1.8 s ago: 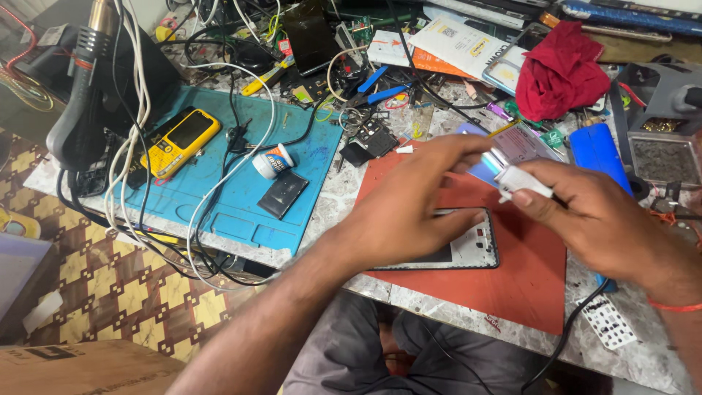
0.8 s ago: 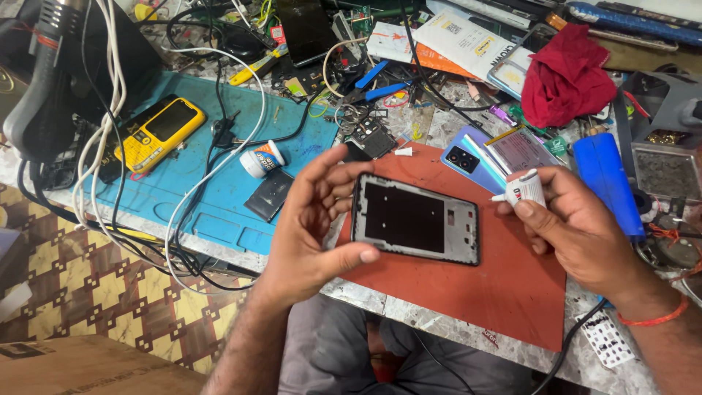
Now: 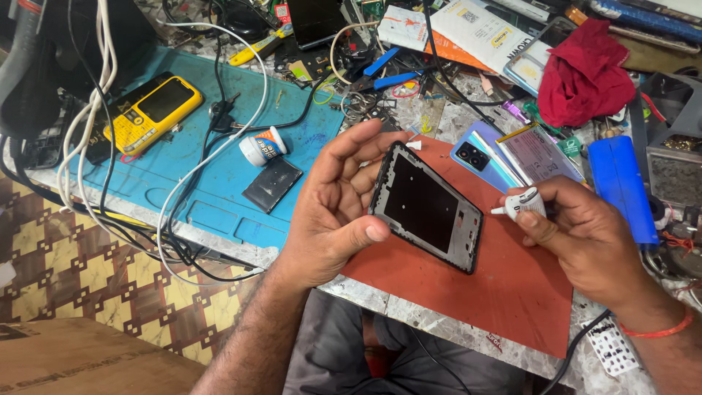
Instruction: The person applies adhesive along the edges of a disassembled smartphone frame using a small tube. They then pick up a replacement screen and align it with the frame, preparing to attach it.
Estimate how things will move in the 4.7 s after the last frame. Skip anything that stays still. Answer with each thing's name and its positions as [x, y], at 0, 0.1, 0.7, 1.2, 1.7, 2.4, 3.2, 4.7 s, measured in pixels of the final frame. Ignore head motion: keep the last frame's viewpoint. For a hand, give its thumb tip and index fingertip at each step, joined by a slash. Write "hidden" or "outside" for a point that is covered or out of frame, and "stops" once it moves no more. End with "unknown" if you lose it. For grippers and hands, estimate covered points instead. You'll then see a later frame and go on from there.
small white adhesive tube: [523, 204] [522, 206] [519, 209] [519, 212] [516, 218] [516, 224] [514, 232] [513, 243]
right hand: [522, 216]/[512, 210] [519, 219]/[511, 214] [514, 221]/[507, 216] [514, 225]/[508, 218] [510, 229]/[504, 217] [508, 235]/[503, 221] [507, 245]/[501, 229] [511, 259]/[502, 241]

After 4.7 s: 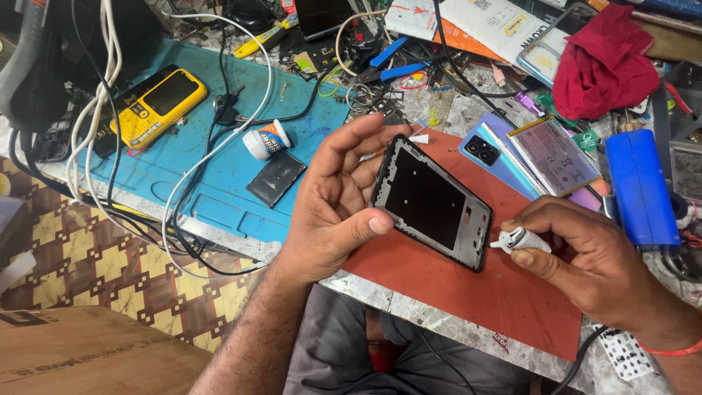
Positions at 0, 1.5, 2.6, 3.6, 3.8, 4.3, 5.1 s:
small white adhesive tube: [522, 240] [523, 225] [521, 232] [519, 239] stops
right hand: [519, 257]/[510, 238] [516, 241]/[518, 237] [514, 247]/[515, 242] [513, 255]/[515, 251] [514, 255]/[513, 250] [514, 258]/[513, 254] [514, 258]/[514, 256]

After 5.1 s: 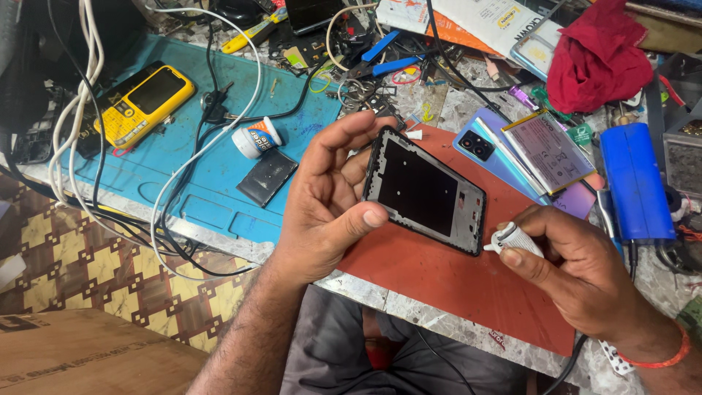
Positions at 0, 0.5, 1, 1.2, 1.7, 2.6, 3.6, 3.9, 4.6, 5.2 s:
small white adhesive tube: [514, 240] [514, 246] [517, 240] [516, 237] [515, 237] [536, 211] [514, 250] [514, 247] [517, 239] [518, 233]
left hand: [381, 212]/[363, 116] [383, 211]/[366, 116] [384, 211]/[367, 116] [383, 211]/[366, 117] [383, 211]/[366, 117] [361, 189]/[368, 123] [369, 202]/[371, 125] stops
right hand: [511, 256]/[510, 254] [511, 261]/[509, 259] [512, 257]/[510, 253] [512, 254]/[511, 250] [511, 254]/[510, 250] [546, 234]/[527, 199] [506, 265]/[497, 240] [505, 261]/[498, 234] [506, 252]/[503, 229] [506, 243]/[504, 222]

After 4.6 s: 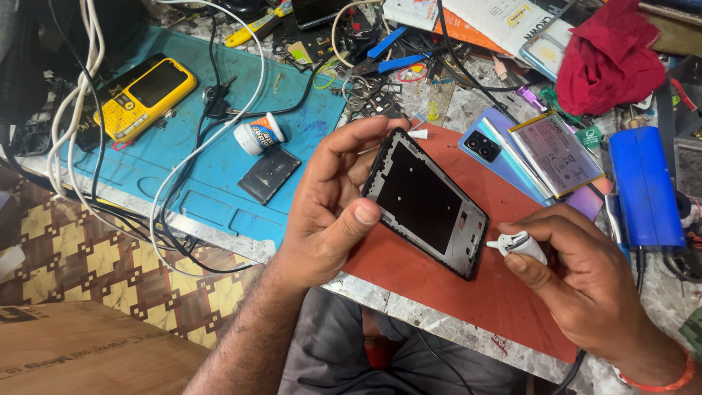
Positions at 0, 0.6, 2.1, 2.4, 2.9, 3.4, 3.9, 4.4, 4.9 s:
small white adhesive tube: [520, 246] [521, 239] [512, 241] [512, 239] [512, 238] [546, 225] [584, 192] [581, 194] [523, 195]
black and silver smartphone frame: [426, 204] [426, 205] [415, 213] [415, 213] [417, 214] [419, 214] [418, 216] [430, 219] [415, 228]
left hand: [371, 207]/[374, 128] [371, 210]/[374, 128] [350, 179]/[373, 120] [350, 180]/[373, 121] unknown
right hand: [509, 259]/[506, 235] [509, 249]/[507, 228] [504, 258]/[498, 244] [503, 256]/[498, 237] [503, 255]/[500, 237] [550, 235]/[538, 224] [608, 208]/[575, 183] [597, 212]/[573, 189] [527, 217]/[513, 196]

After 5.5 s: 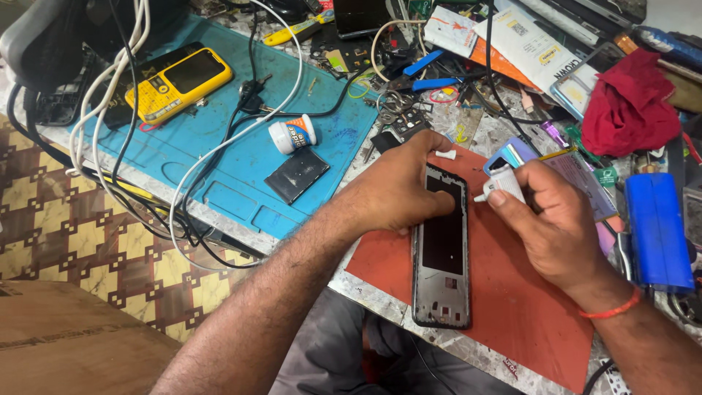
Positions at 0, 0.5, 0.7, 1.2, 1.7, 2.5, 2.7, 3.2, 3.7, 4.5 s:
small white adhesive tube: [502, 185] [499, 171] [497, 170] [497, 173] [517, 166] [502, 170] [516, 164] [514, 166] [506, 169] [512, 166]
left hand: [447, 205]/[442, 148] [448, 207]/[444, 145] [448, 208]/[443, 147] [449, 208]/[445, 145] [451, 203]/[457, 160] [464, 173]/[452, 178] [460, 176]/[452, 181] [461, 169]/[460, 171] [468, 169]/[468, 174] [460, 171]/[462, 179]
right hand: [496, 196]/[503, 202] [490, 180]/[503, 189] [489, 181]/[503, 189] [488, 183]/[505, 190] [519, 173]/[511, 181] [509, 185]/[496, 180] [524, 178]/[501, 169] [526, 177]/[498, 164] [521, 180]/[492, 174] [528, 175]/[499, 175]

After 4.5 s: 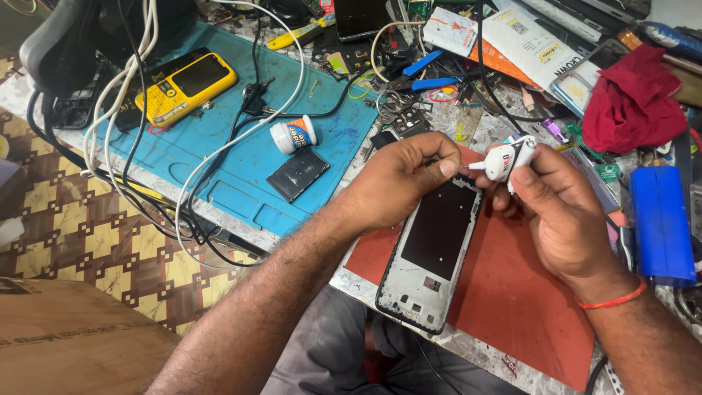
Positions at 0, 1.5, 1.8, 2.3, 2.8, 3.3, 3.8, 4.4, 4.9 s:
small white adhesive tube: [507, 160] [503, 187] [500, 187] [499, 186] [500, 190] [498, 194] [497, 196] [494, 202] [494, 203]
black and silver smartphone frame: [431, 250] [435, 237] stops
left hand: [455, 165]/[458, 174] [433, 143]/[452, 137] stops
right hand: [523, 169]/[495, 169] [499, 197]/[502, 203] [493, 194]/[500, 200] [491, 194]/[501, 201] [492, 198]/[501, 205] [492, 202]/[497, 209] [490, 205]/[495, 210] [489, 213]/[493, 219] [489, 215]/[493, 220]

